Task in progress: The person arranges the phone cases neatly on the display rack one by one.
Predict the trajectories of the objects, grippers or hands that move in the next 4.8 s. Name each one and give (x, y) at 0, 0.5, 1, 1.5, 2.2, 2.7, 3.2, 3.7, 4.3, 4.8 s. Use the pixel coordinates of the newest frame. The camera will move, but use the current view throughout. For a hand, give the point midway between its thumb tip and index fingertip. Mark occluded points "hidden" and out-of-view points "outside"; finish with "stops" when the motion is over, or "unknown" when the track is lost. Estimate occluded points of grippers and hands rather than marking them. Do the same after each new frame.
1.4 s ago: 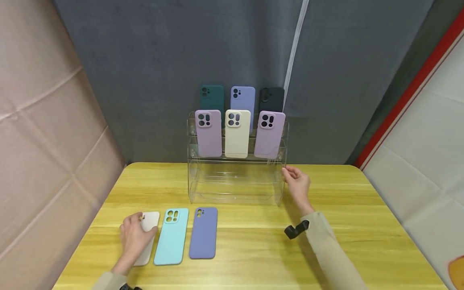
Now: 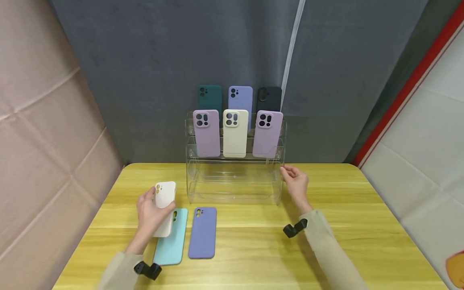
small white phone case: (164, 209) (185, 182) (203, 156) (209, 151) (209, 154) (210, 158) stops
left hand: (160, 197) (182, 170) (200, 143) (207, 139) (208, 143) (208, 147) (208, 148) (208, 148) (183, 172) (167, 195)

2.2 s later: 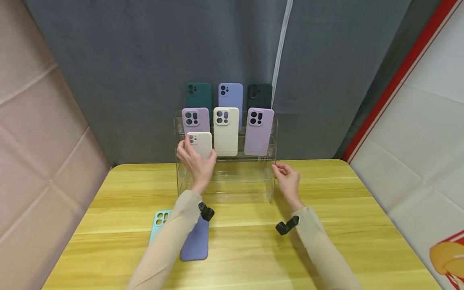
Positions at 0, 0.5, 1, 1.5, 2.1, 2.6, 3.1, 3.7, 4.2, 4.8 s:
turquoise phone case: (159, 232) (159, 232) (159, 232) (159, 232) (159, 232) (159, 232) (159, 232) (156, 240) (157, 241) (160, 230)
left hand: (199, 143) (199, 146) (198, 147) (198, 148) (174, 172) (157, 197) (159, 212) (164, 223) (162, 223) (166, 210)

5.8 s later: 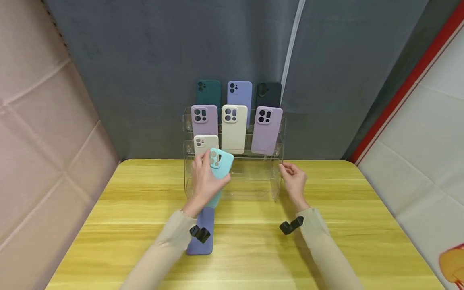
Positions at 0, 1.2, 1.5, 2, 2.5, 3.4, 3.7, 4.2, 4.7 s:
turquoise phone case: (218, 177) (235, 148) (236, 151) stops
left hand: (218, 162) (234, 132) (235, 135) (236, 136) (237, 140) (233, 146) (226, 153) (217, 172) (206, 198)

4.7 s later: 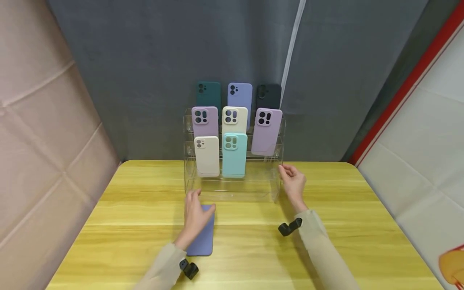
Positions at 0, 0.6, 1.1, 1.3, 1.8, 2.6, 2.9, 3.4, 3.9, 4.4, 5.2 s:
slate blue phone case: (202, 230) (202, 230) (200, 230) (200, 231) (199, 230) (236, 196) (250, 178) (263, 152) (264, 146) (260, 152) (262, 158)
left hand: (206, 199) (205, 212) (205, 215) (205, 216) (204, 215) (236, 180) (250, 163) (264, 134) (265, 129) (265, 137) (266, 144)

